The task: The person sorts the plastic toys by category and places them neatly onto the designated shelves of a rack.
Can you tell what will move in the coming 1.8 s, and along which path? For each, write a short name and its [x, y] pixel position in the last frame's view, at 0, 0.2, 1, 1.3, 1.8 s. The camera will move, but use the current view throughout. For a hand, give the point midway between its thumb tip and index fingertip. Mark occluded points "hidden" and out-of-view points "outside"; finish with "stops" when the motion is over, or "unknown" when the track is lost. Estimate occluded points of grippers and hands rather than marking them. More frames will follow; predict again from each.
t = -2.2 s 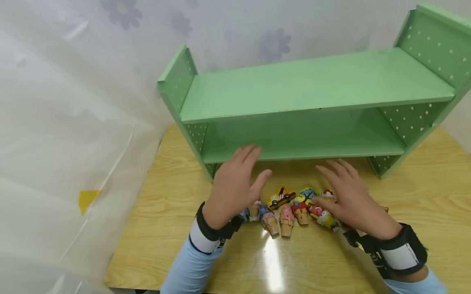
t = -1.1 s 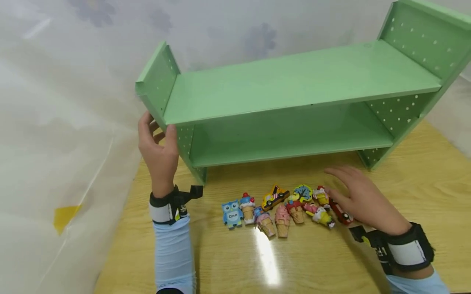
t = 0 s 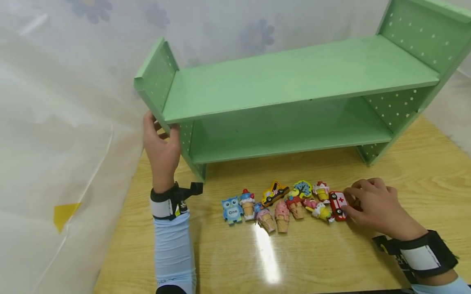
red and white toy ambulance: [339, 206] [337, 206] [334, 198] [340, 189] [307, 157]
right hand: [345, 202] [341, 202] [335, 198] [341, 187] [306, 154]

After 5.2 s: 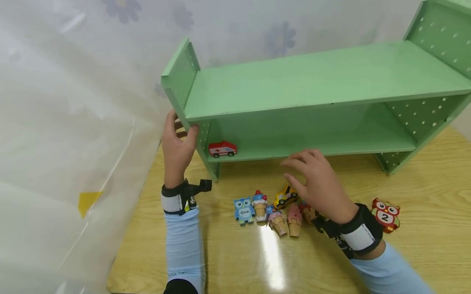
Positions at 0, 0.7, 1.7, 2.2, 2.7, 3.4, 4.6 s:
yellow toy tow truck: [286, 197] [281, 200] [282, 201] [282, 199] [282, 199] [283, 199] [271, 167]
right hand: [285, 171] [285, 188] [287, 193] [288, 194] [289, 196] [289, 192] [281, 164]

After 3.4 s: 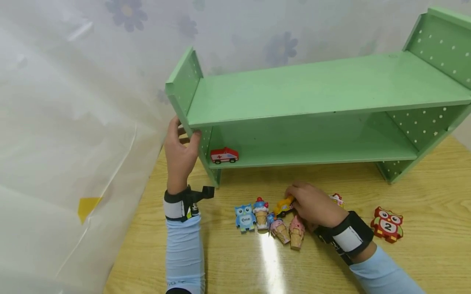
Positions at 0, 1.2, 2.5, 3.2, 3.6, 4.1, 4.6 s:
yellow toy tow truck: [285, 206] [273, 173] [254, 153] [258, 154] stops
right hand: [290, 199] [283, 171] [262, 148] [272, 146] [322, 165] [395, 183] [385, 203]

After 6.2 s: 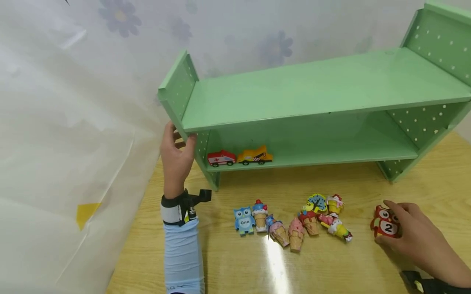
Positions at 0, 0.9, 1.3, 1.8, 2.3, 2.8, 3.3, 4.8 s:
red owl toy with number 2: [386, 223] [381, 220] [381, 220] [383, 199] [357, 169] [321, 152] [291, 150] [286, 151]
right hand: [384, 219] [380, 218] [380, 215] [388, 197] [361, 168] [325, 148] [294, 146] [314, 156]

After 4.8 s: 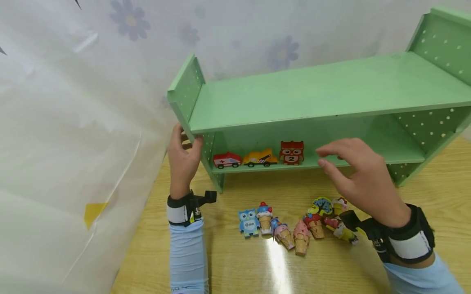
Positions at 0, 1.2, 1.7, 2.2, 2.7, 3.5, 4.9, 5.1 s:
blue owl toy labeled One: [249, 223] [245, 224] [244, 225] [245, 223] [244, 226] [248, 234] [328, 154] [325, 152]
right hand: [321, 158] [237, 224] [242, 223] [245, 225] [245, 229] [247, 233] [330, 150] [326, 147]

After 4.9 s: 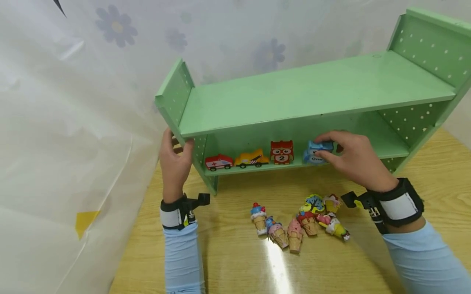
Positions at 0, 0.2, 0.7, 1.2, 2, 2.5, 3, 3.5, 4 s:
blue owl toy labeled One: [317, 152] [314, 150] [307, 149] stops
right hand: [318, 148] [315, 145] [304, 145] [305, 143] [310, 159] [312, 183] [312, 195] [312, 201] [312, 201]

